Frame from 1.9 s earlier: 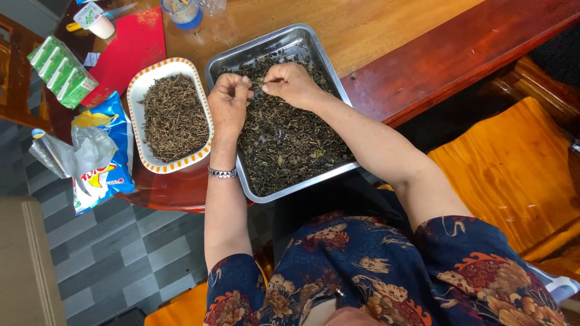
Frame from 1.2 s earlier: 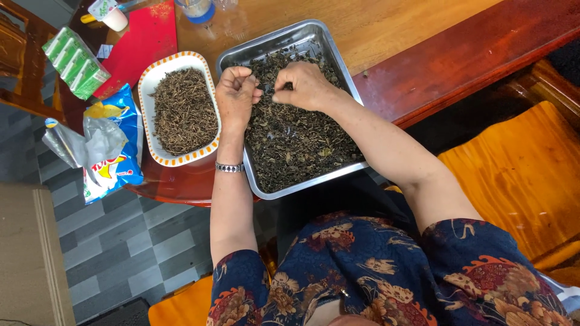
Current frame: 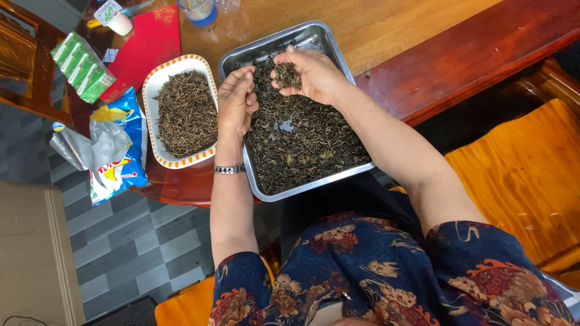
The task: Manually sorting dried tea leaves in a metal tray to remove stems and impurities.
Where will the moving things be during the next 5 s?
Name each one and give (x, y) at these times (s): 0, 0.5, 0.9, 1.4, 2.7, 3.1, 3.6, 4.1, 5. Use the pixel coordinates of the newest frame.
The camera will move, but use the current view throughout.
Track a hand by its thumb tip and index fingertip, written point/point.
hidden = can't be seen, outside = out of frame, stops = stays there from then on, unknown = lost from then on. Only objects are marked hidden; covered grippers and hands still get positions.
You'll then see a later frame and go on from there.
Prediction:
clump of dried tea leaves: (286, 75) (284, 87) (287, 88) (286, 89) (291, 97) (291, 95) (288, 97) (288, 84) (289, 86)
left hand: (251, 75)/(253, 69) (268, 79)/(264, 68) (277, 86)/(275, 80) (276, 84)/(275, 87) (274, 80)/(276, 87) (278, 84)/(277, 77) (265, 76)/(265, 84) (256, 82)/(254, 73) (277, 86)/(277, 90)
right hand: (285, 49)/(275, 62) (278, 59)/(270, 78) (278, 61)/(270, 78) (279, 62)/(270, 80) (275, 82)/(278, 86) (275, 78)/(278, 85) (274, 77)/(275, 87) (290, 50)/(276, 66) (290, 49)/(275, 69)

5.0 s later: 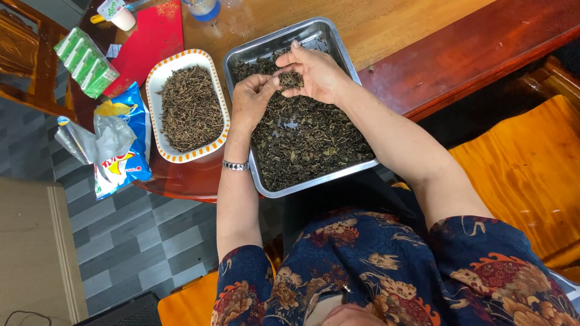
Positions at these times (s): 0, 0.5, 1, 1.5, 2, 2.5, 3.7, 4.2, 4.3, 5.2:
left hand: (279, 80)/(278, 85) (280, 83)/(280, 86) (278, 80)/(278, 81) (255, 74)/(251, 71) (258, 73)/(259, 68) (262, 72)/(263, 66) (263, 74)/(265, 67) (266, 76)/(268, 70) (270, 77)/(271, 70) (271, 74)/(269, 67)
right hand: (293, 43)/(277, 63) (293, 43)/(277, 67) (295, 41)/(278, 63) (293, 41)/(281, 62) (283, 108)/(283, 105) (276, 108)/(278, 103) (290, 92)/(290, 93) (286, 85)/(289, 88) (283, 75)/(282, 78) (280, 68)/(292, 78)

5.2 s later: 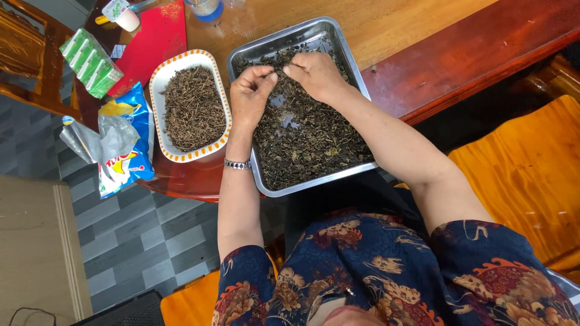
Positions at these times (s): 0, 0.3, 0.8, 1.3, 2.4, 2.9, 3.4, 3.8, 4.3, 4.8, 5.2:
left hand: (276, 75)/(274, 69) (266, 73)/(263, 62) (266, 71)/(266, 61) (266, 74)/(265, 63) (268, 71)/(270, 74) (256, 65)/(256, 80) (264, 72)/(268, 68) (288, 89)/(286, 76) (269, 71)/(267, 82) (256, 66)/(264, 79) (253, 68)/(257, 69)
right hand: (285, 69)/(297, 80) (290, 95)/(288, 91) (291, 81)/(294, 80) (296, 116)/(298, 113) (287, 77)/(286, 77) (292, 97)/(297, 99) (286, 65)/(284, 69) (280, 75)/(285, 74) (286, 97)/(295, 78) (292, 97)/(288, 89) (282, 66)/(292, 74)

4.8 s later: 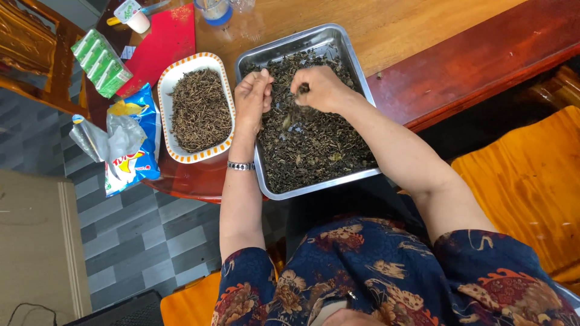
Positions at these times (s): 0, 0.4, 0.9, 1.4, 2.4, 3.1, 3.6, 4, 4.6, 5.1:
left hand: (263, 70)/(270, 82) (260, 71)/(264, 73) (266, 75)/(267, 67) (265, 76)/(265, 66) (273, 75)/(273, 75) (262, 69)/(269, 71) (282, 71)/(276, 63) (282, 71)/(279, 73) (273, 70)/(274, 78) (273, 73)/(274, 79)
right hand: (297, 101)/(293, 93) (289, 71)/(298, 78) (279, 104)/(279, 103) (293, 111)/(290, 108) (293, 119)/(296, 90) (281, 85)/(280, 83) (281, 77)/(280, 81) (285, 82)/(282, 81) (282, 85)/(280, 84) (282, 89)/(280, 86)

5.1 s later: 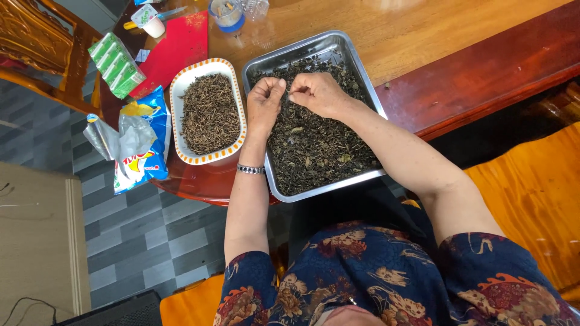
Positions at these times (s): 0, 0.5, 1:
left hand: (283, 81)/(284, 87) (267, 73)/(269, 79) (262, 75)/(263, 79)
right hand: (291, 97)/(289, 93) (306, 111)/(306, 94) (307, 116)/(297, 112)

